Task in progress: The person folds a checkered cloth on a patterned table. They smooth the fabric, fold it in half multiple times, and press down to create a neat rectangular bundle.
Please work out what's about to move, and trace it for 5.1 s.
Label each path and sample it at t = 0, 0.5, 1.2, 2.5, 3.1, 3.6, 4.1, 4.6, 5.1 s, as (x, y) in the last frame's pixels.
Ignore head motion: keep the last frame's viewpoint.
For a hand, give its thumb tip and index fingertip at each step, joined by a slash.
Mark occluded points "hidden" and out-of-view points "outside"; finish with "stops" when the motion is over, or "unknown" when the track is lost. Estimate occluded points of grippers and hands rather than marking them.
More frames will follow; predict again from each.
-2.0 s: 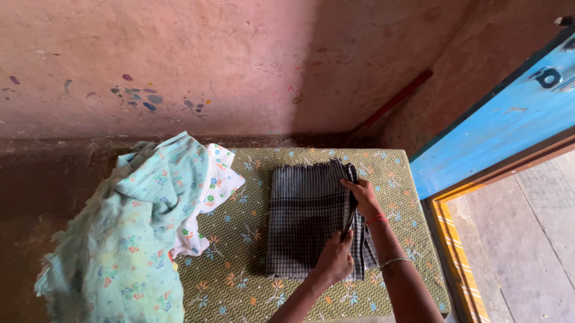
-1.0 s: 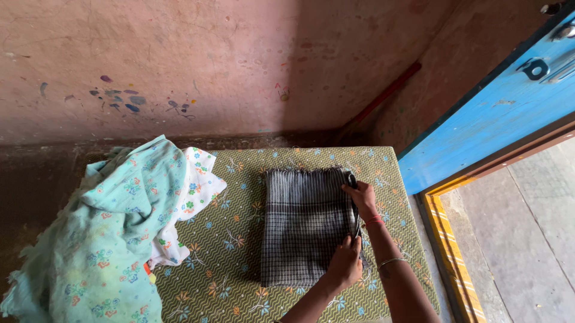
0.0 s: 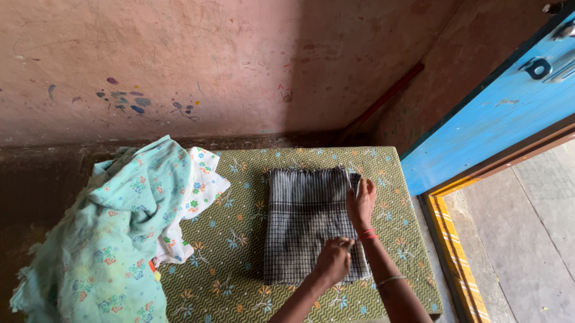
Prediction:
left hand: (346, 254)/(351, 240) (299, 227)/(300, 215) (300, 224)/(292, 205) (304, 210)/(293, 189) (305, 212)/(292, 191) stops
right hand: (351, 190)/(363, 179) (321, 210)/(324, 200) (310, 218)/(319, 201) (316, 201)/(324, 184) (339, 195)/(342, 184) (346, 193)/(351, 193) (347, 189)/(351, 189) (342, 191)/(347, 192) (342, 190)/(345, 186)

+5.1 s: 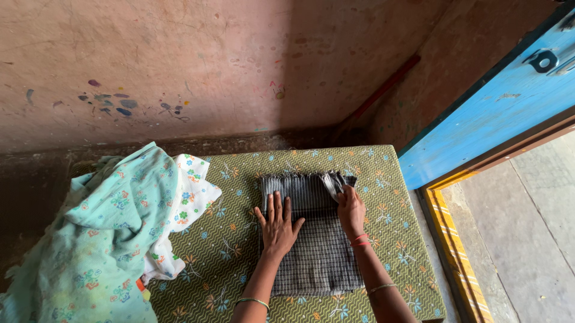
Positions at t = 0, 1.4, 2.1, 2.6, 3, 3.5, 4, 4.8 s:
right hand: (340, 193)/(342, 189) (358, 189)/(365, 189) (363, 231)/(363, 233) (368, 244)/(366, 247) (370, 246)/(366, 248) (369, 254)/(367, 255) (375, 274)/(372, 251) (382, 268)/(382, 263)

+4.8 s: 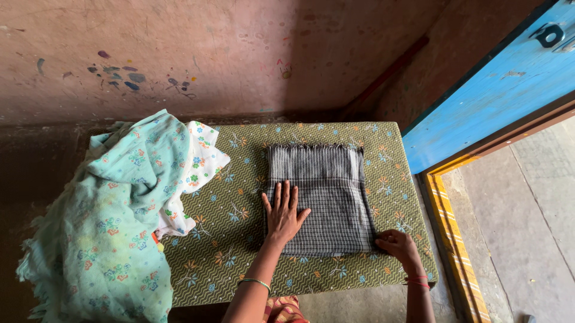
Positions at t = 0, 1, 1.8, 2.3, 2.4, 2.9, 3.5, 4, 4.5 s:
left hand: (309, 209)/(295, 186) (308, 215)/(298, 193) (306, 216)/(294, 195) (285, 219)/(271, 197) (285, 219)/(269, 197) (284, 218)/(264, 202) (289, 220)/(266, 207) (288, 219)/(267, 207) (291, 230)/(268, 216)
right hand: (377, 240)/(378, 236) (321, 215)/(332, 197) (334, 220)/(348, 201) (319, 243)/(331, 220) (319, 242)/(329, 219) (311, 214)/(323, 196) (310, 219)/(321, 200) (315, 230)/(324, 208) (296, 257)/(310, 221)

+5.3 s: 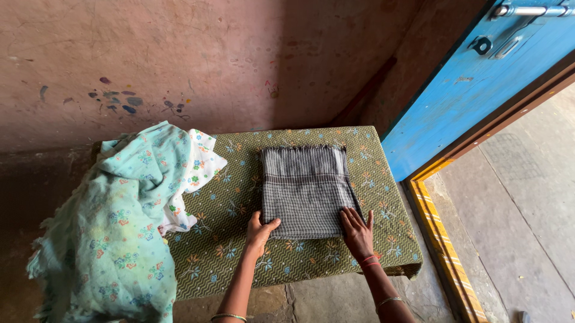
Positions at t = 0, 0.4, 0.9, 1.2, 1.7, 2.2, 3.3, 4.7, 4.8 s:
black and grey checkered cloth: (307, 192) (310, 194) (311, 196) (308, 192) (302, 179) (300, 171) stops
left hand: (278, 220)/(270, 212) (277, 224)/(261, 205) (279, 226)/(277, 215) (278, 217)/(277, 212) (269, 188)/(272, 185) (259, 171)/(264, 172) (253, 162)/(257, 165) (283, 165)/(275, 151) (282, 165)/(275, 152)
right hand: (348, 226)/(342, 211) (357, 227)/(343, 211) (356, 232)/(343, 215) (357, 222)/(344, 209) (350, 195)/(342, 186) (346, 175)/(341, 164) (332, 153)/(336, 150) (306, 163)/(310, 151) (307, 163)/(311, 150)

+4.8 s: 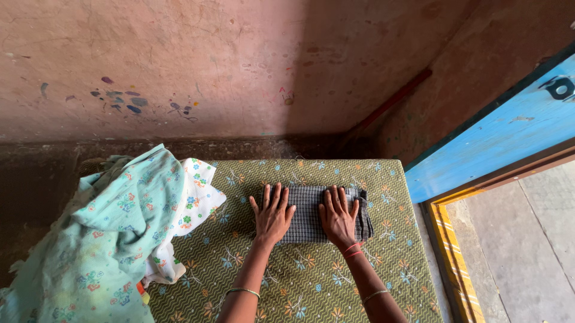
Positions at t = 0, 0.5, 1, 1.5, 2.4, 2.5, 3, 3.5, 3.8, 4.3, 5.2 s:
black and grey checkered cloth: (315, 214) (315, 214) (315, 214) (315, 214) (315, 214) (315, 214) (317, 212) (318, 211) (320, 210) (324, 210) (354, 208)
left hand: (293, 206)/(286, 188) (293, 207)/(287, 190) (291, 207)/(285, 190) (287, 212)/(281, 195) (269, 220)/(253, 211) (270, 219)/(253, 213) (271, 217)/(256, 217) (278, 212)/(267, 224) (281, 217)/(274, 218) (280, 219)/(276, 211) (307, 213)/(304, 212)
right hand: (323, 206)/(328, 191) (324, 206)/(330, 191) (334, 206)/(340, 191) (344, 211)/(350, 196) (342, 228)/(344, 225) (345, 232)/(347, 228) (364, 239)/(368, 242) (368, 230)/(362, 234) (357, 219)/(364, 221) (363, 225)/(365, 220) (394, 226)/(394, 220)

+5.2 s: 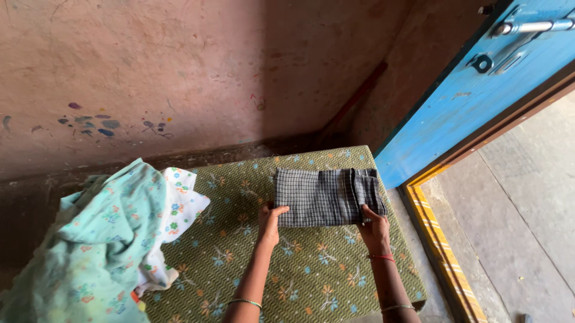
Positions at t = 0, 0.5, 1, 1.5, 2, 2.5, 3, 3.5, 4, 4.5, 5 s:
black and grey checkered cloth: (328, 196) (349, 180) (346, 170) (339, 173) stops
left hand: (286, 208)/(282, 207) (309, 192)/(305, 189) (307, 182)/(303, 179) (302, 184)/(296, 184) (299, 186)/(285, 181) (312, 185)/(301, 169) (316, 193)/(307, 176) (316, 193)/(307, 177) (312, 192)/(299, 178) (289, 197)/(276, 184) (255, 206)/(245, 191)
right hand: (367, 207)/(367, 202) (383, 192)/(382, 189) (378, 182)/(379, 177) (369, 181)/(372, 179) (367, 185)/(381, 177) (356, 182)/(363, 169) (345, 189)/(351, 174) (351, 190)/(356, 175) (340, 188)/(347, 172) (321, 190)/(326, 173) (291, 198)/(297, 181)

